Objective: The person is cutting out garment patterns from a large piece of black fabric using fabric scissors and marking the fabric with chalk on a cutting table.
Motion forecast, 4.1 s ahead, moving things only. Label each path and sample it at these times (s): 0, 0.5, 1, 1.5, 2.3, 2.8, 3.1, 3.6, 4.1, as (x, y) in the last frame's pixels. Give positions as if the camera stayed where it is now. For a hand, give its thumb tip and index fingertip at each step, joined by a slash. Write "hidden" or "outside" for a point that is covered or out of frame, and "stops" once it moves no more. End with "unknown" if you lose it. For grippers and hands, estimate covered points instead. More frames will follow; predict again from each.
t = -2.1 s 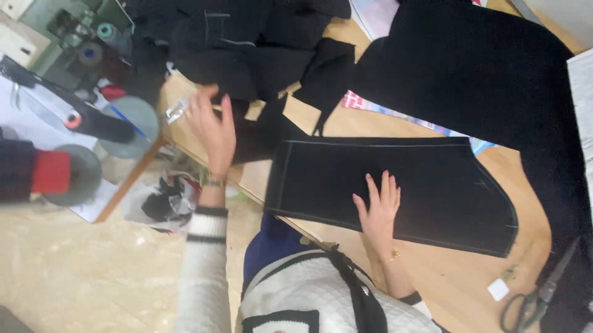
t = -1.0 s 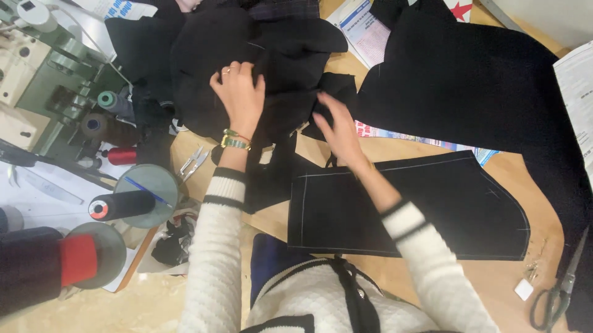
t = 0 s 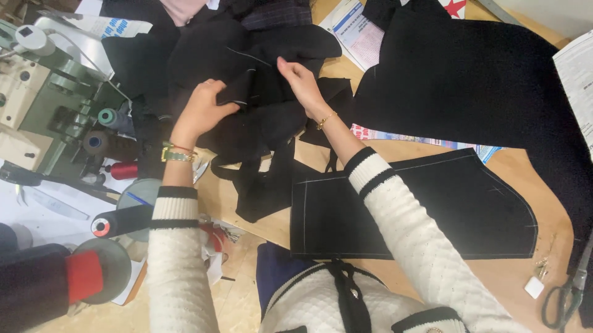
wide black sleeve piece with chalk lines: (417, 207) (417, 207) (417, 207) (417, 207) (412, 201) (389, 207) (343, 202) (254, 85) hidden
narrow black sleeve piece with chalk lines: (236, 69) (239, 70) (413, 223) (423, 230) (422, 230) (368, 230) hidden hidden hidden
left hand: (237, 105)/(230, 90) (177, 84)/(162, 67) (322, 230)/(315, 209) (348, 234)/(340, 222) (331, 225)/(314, 216) (334, 225)/(322, 220) (312, 198)/(311, 203) (227, 98)/(229, 75) (386, 228)/(392, 217)
right hand: (280, 61)/(274, 66) (293, 73)/(295, 64) (502, 200)/(495, 196) (498, 211)/(503, 200) (509, 223)/(521, 211) (436, 220)/(447, 210) (324, 261)/(320, 242) (393, 236)/(393, 223) (381, 263)/(383, 249)

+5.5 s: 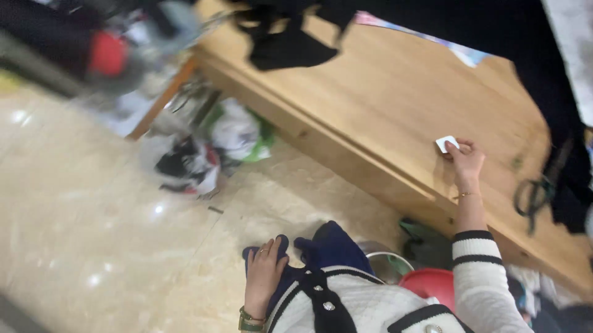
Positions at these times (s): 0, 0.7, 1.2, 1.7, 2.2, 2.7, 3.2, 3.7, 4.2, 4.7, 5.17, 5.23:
red plastic stool with strapped-on brown cushion: hidden hidden outside outside outside outside outside outside (34, 46) outside outside outside
left hand: (286, 258)/(279, 238) (139, 258)/(138, 243) (1, 291)/(9, 291) outside outside outside outside outside outside outside outside outside
right hand: (449, 140)/(458, 139) (226, 170)/(223, 165) (63, 151)/(64, 143) (36, 119)/(56, 119) outside/(10, 47) outside/(14, 90) outside outside outside outside outside outside

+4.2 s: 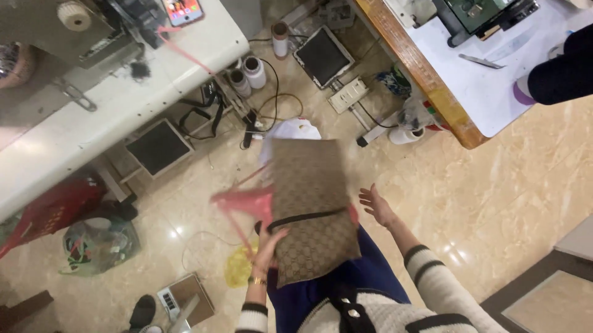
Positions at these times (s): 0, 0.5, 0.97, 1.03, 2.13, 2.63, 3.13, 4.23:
red plastic stool with strapped-on brown cushion: (308, 211) (399, 208) (449, 231) (447, 227) (326, 126) (302, 102) (283, 101) (283, 101)
left hand: (287, 237)/(273, 220) (353, 181)/(331, 170) (265, 302)/(253, 294) (276, 310)/(264, 302) unknown
right hand: (373, 185)/(359, 190) (427, 229)/(432, 234) (488, 263)/(460, 249) (487, 262)/(456, 249) (353, 137)/(350, 137) (341, 106)/(342, 111) (338, 118)/(340, 123) (395, 201)/(396, 198)

